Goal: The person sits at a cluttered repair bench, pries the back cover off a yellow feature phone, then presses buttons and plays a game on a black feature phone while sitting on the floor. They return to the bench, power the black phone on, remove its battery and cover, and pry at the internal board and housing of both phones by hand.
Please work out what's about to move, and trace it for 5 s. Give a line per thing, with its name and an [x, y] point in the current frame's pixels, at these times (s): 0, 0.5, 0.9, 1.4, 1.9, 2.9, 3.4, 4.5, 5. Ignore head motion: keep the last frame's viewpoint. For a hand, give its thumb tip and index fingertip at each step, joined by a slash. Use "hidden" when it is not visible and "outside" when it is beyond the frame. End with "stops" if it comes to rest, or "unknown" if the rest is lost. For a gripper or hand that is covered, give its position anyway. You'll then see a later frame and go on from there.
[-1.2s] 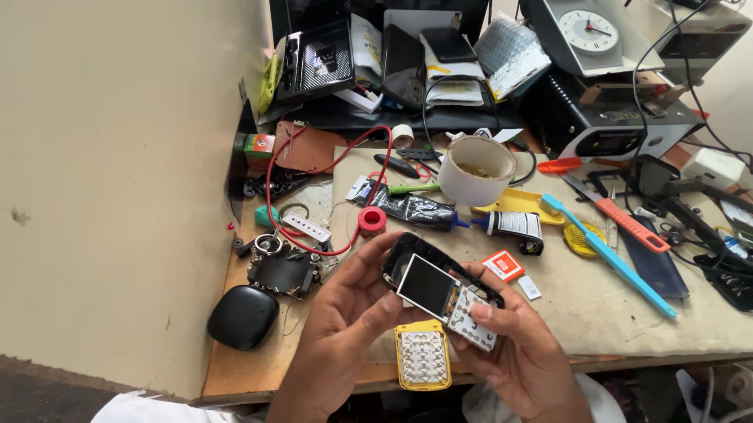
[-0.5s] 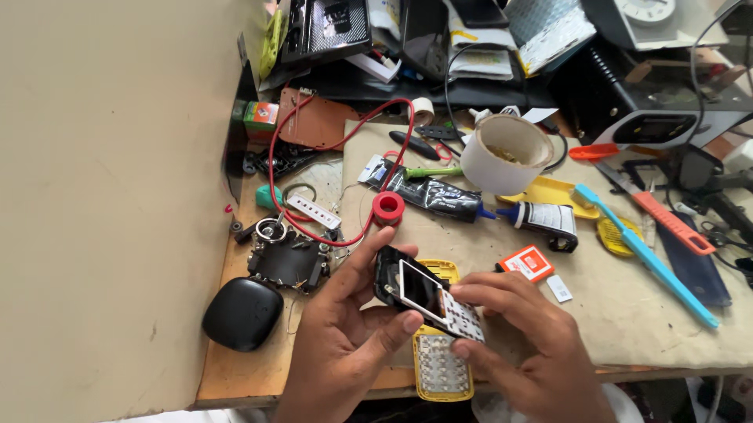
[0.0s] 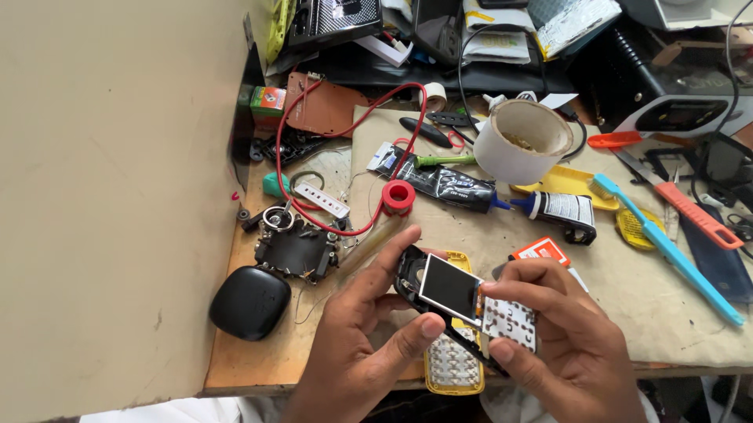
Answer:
opened black feature phone with exposed screen and keypad board: [465, 303] [477, 303] [473, 303] [462, 299] [448, 298] [410, 299] [409, 301] [406, 295] [392, 287]
left hand: [438, 321]/[415, 232] [438, 325]/[419, 232] [440, 324]/[420, 233] [433, 316]/[409, 226] [431, 315]/[410, 230] [412, 304]/[384, 244] [366, 274]/[373, 250] [407, 307]/[395, 249] [373, 288]/[353, 241]
right hand: [495, 345]/[488, 291] [511, 330]/[514, 283] [506, 330]/[511, 286] [487, 337]/[488, 294] [468, 341]/[471, 298] [429, 337]/[455, 284] [425, 333]/[449, 291] [424, 322]/[446, 276] [463, 321]/[462, 273]

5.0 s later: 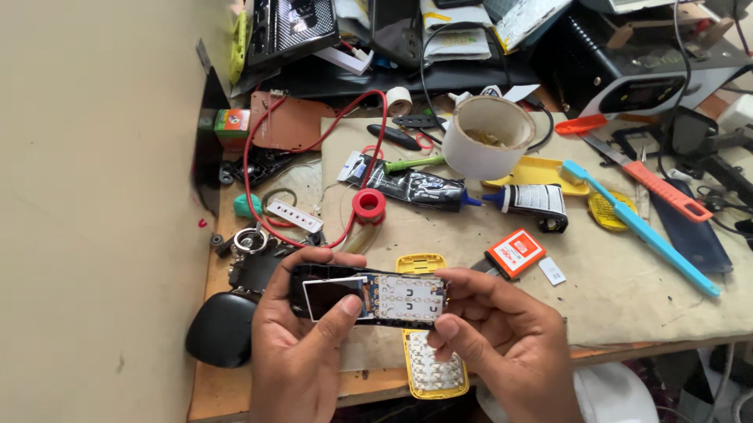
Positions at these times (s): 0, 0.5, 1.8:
opened black feature phone with exposed screen and keypad board: [369, 296] [392, 295] [392, 307]
left hand: [349, 300]/[326, 254] [374, 302]/[349, 251] [387, 329]/[363, 291]
right hand: [444, 322]/[439, 275] [469, 302]/[476, 260] [470, 306]/[477, 288]

